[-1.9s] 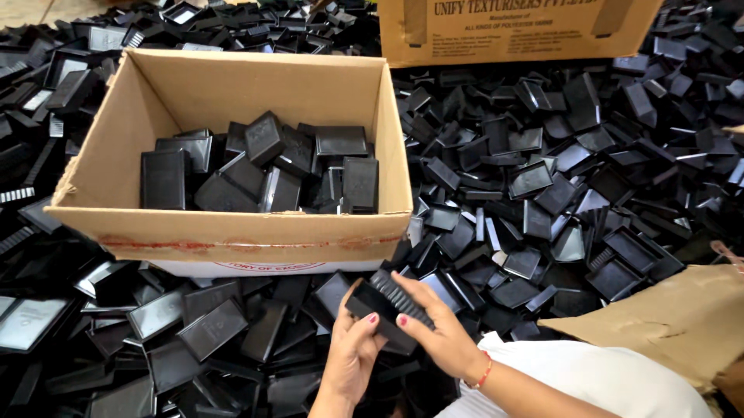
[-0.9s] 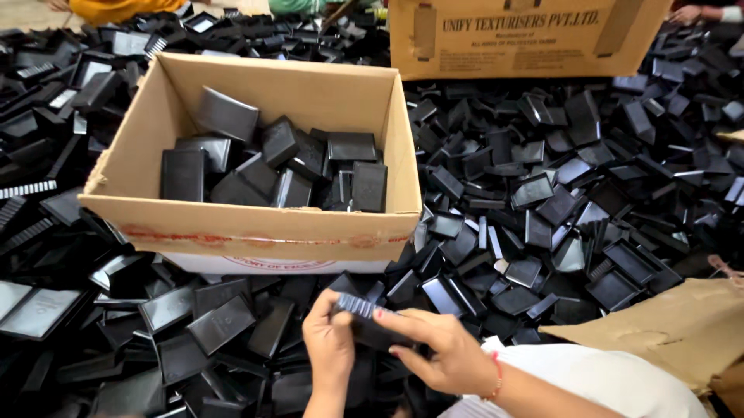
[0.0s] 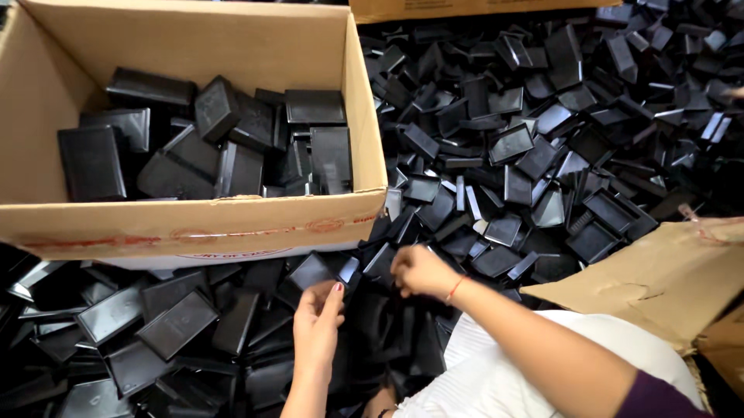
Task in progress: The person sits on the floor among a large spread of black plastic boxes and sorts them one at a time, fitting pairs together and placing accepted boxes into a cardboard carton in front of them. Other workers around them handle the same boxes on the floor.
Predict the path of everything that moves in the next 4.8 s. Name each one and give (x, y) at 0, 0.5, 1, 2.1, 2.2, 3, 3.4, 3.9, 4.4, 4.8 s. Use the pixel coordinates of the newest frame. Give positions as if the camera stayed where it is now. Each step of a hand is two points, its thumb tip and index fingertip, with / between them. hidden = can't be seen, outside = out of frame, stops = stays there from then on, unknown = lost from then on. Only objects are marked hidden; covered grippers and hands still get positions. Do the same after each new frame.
black plastic box base: hidden (375, 278) (307, 311) (284, 314) (287, 314) (304, 317) (319, 314) (322, 313) (330, 303) (367, 314)
black plastic box lid: hidden hidden hidden hidden hidden hidden hidden hidden (395, 276) (392, 299)
left hand: (337, 287)/(337, 287) (337, 290)/(330, 285) (287, 303)/(302, 275) (247, 318)/(253, 285) (251, 318)/(258, 287) (273, 313)/(299, 289) (287, 304)/(321, 289) (293, 299)/(320, 289) (324, 284)/(326, 278) (358, 302)/(358, 266)
right hand: (397, 273)/(392, 274) (374, 283)/(384, 284) (365, 303)/(359, 317) (395, 344)/(373, 327) (397, 312)/(383, 304) (434, 269)/(454, 246) (403, 250)/(455, 222) (414, 247)/(448, 213) (391, 230)/(376, 237) (381, 301)/(389, 251)

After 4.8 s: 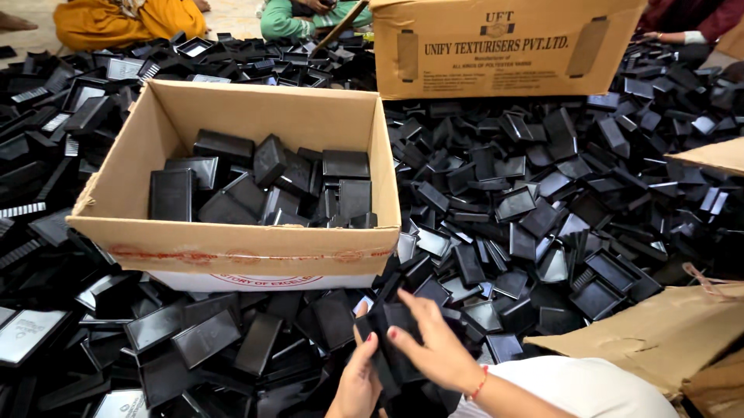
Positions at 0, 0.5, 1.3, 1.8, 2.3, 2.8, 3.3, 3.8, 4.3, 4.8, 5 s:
open cardboard carton with red tape and white base: (246, 189) (246, 189) (246, 189) (246, 189) (358, 233) (354, 236) (367, 238) (388, 245) (397, 221) (485, 194) (471, 203)
black plastic box base: (377, 354) (374, 341) (383, 367) (356, 361) hidden hidden hidden hidden hidden hidden hidden
black plastic box lid: (401, 339) (384, 327) (384, 358) (356, 350) hidden hidden hidden hidden hidden hidden hidden
left hand: (370, 340)/(371, 307) (369, 341)/(369, 317) (326, 332)/(358, 346) (248, 351)/(312, 326) (368, 307)/(374, 268) (401, 416)/(390, 374) outside/(358, 374) (365, 325)/(330, 277) (357, 351)/(288, 320) (351, 349)/(328, 328) (340, 343)/(328, 329)
right hand: (391, 340)/(401, 293) (390, 335)/(379, 304) (402, 383)/(370, 341) (400, 372)/(374, 368) (427, 254)/(413, 250) (467, 279)/(466, 264) (443, 280)/(467, 257) (437, 344)/(461, 320) (448, 237)/(465, 212) (503, 212)/(535, 189) (466, 231)/(462, 203)

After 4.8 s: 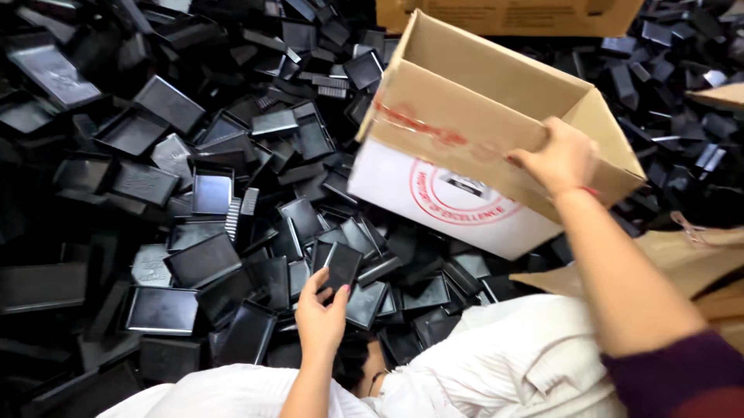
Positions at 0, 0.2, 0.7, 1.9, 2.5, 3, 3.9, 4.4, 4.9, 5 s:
open cardboard carton with red tape and white base: (488, 139) (476, 146) (486, 150) (486, 150) (486, 150) (486, 150) (486, 150) (486, 150) (341, 144) (296, 132)
black plastic box lid: hidden hidden hidden (457, 242) (414, 263) (372, 280) (377, 307) (568, 82) hidden hidden
black plastic box base: hidden hidden hidden (341, 266) (334, 275) (350, 294) (368, 316) (558, 90) hidden hidden
left hand: (347, 288)/(325, 269) (336, 283)/(325, 270) (252, 247)/(243, 235) (356, 303)/(342, 254) (355, 307)/(335, 260) (367, 311)/(330, 256) (395, 196)/(411, 160) (366, 156)/(373, 148) (324, 212)/(317, 210) (309, 265)/(306, 250)
right hand: (505, 158)/(539, 135) (466, 176)/(465, 147) (427, 314)/(421, 308) (477, 237)/(444, 212) (422, 257)/(401, 249) (384, 301)/(373, 265) (382, 338)/(373, 291) (545, 134)/(589, 84) (494, 200)/(488, 189) (464, 200)/(450, 172)

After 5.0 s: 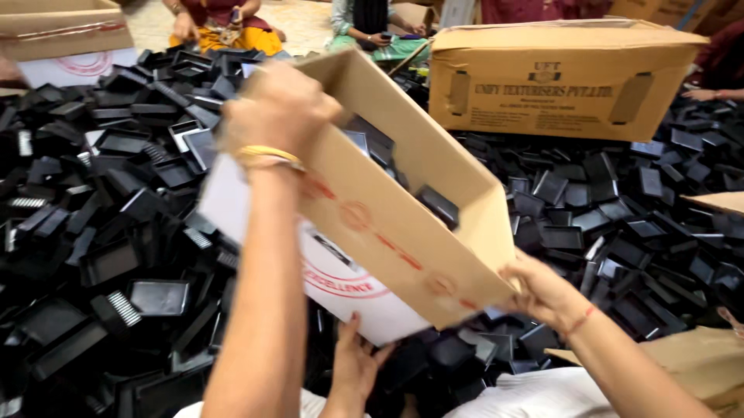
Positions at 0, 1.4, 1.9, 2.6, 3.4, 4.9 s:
open cardboard carton with red tape and white base: (360, 203) (220, 191) stops
black plastic box lid: hidden hidden (466, 323) (459, 313) (477, 298) (425, 342)
left hand: (358, 315)/(354, 304) (357, 329)/(325, 304) (388, 331)/(388, 323) (381, 359)/(365, 326) (428, 309)/(400, 291) (419, 360)/(400, 312)
right hand: (499, 272)/(487, 247) (395, 360)/(388, 321) (480, 314)/(489, 316) (484, 305)/(465, 280) (502, 283)/(471, 276) (439, 356)/(420, 318)

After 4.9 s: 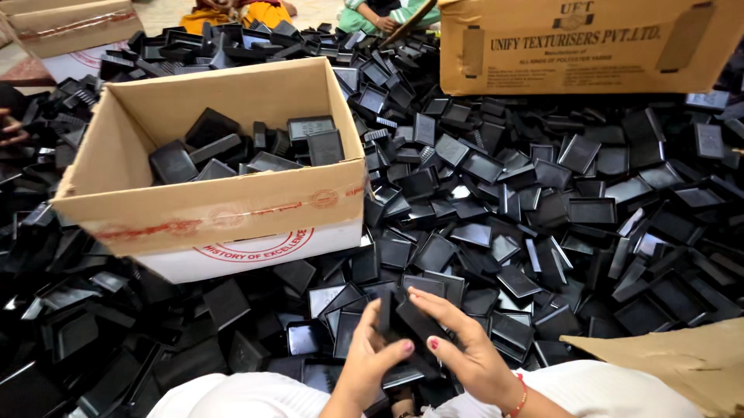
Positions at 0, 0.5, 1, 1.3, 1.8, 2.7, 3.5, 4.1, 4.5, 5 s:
black plastic box lid: (424, 325) (419, 332) (421, 332) (399, 338) (389, 312) (261, 131) stops
black plastic box base: (384, 316) (397, 332) (408, 339) (389, 340) (387, 322) hidden hidden hidden hidden hidden
black plastic box lid: hidden hidden hidden hidden hidden (403, 374) (412, 313) (415, 326) (426, 317) (405, 330)
black plastic box base: hidden hidden hidden hidden hidden (362, 327) (394, 336) (394, 327) (405, 332) (391, 327)
left hand: (413, 345)/(398, 294) (410, 347)/(396, 304) (410, 341)/(397, 304) (399, 346)/(384, 310) (396, 331)/(349, 310) (378, 359)/(354, 295) (392, 326)/(400, 295) (409, 352)/(386, 299) (415, 351)/(390, 300) (404, 356)/(381, 305)
right hand: (432, 342)/(413, 301) (424, 344)/(407, 310) (432, 334)/(414, 305) (414, 357)/(397, 322) (419, 345)/(409, 311) (416, 393)/(413, 378) (415, 318)/(419, 271) (413, 349)/(402, 306) (433, 321)/(424, 288) (414, 346)/(399, 313)

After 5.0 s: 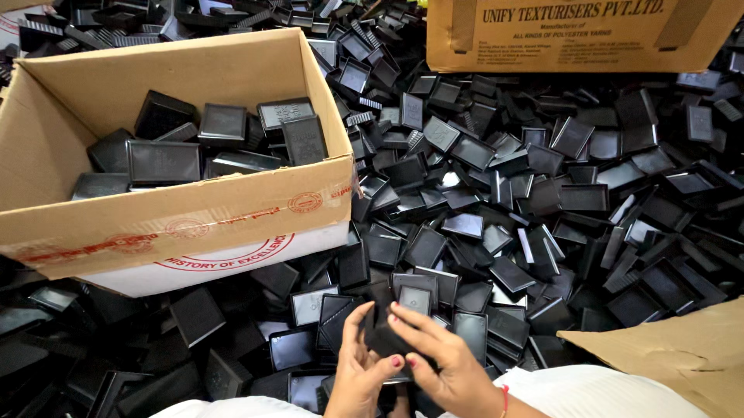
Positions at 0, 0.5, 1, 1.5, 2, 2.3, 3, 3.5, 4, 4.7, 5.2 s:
black plastic box lid: (398, 334) (382, 346) (290, 255) (182, 150) stops
black plastic box base: (384, 334) (382, 360) hidden hidden hidden hidden hidden hidden hidden hidden hidden
black plastic box lid: hidden hidden hidden (390, 374) (385, 314) (379, 318) (376, 324) (235, 120) (203, 98) stops
black plastic box base: hidden hidden (346, 322) (361, 318) (361, 328) (372, 333) (373, 336) (247, 133) hidden hidden hidden
black plastic box base: hidden hidden hidden hidden hidden hidden (339, 322) (339, 322) (342, 319) (368, 311) (342, 312)
left hand: (399, 364)/(371, 307) (387, 344)/(369, 339) (268, 172)/(251, 152) (365, 353)/(360, 296) (368, 334)/(366, 296) (368, 336)/(343, 282) (367, 317)/(363, 308) (280, 140)/(200, 116) (383, 307)/(381, 278) (372, 319)/(363, 315) (315, 320)/(316, 273)
right hand: (409, 356)/(392, 321) (404, 377)/(390, 357) (398, 337)/(395, 321) (406, 402)/(395, 358) (398, 334)/(383, 294) (397, 344)/(381, 301) (388, 358)/(386, 324) (426, 286)/(430, 261) (402, 354)/(397, 295) (401, 330)/(398, 287) (411, 310)/(413, 275)

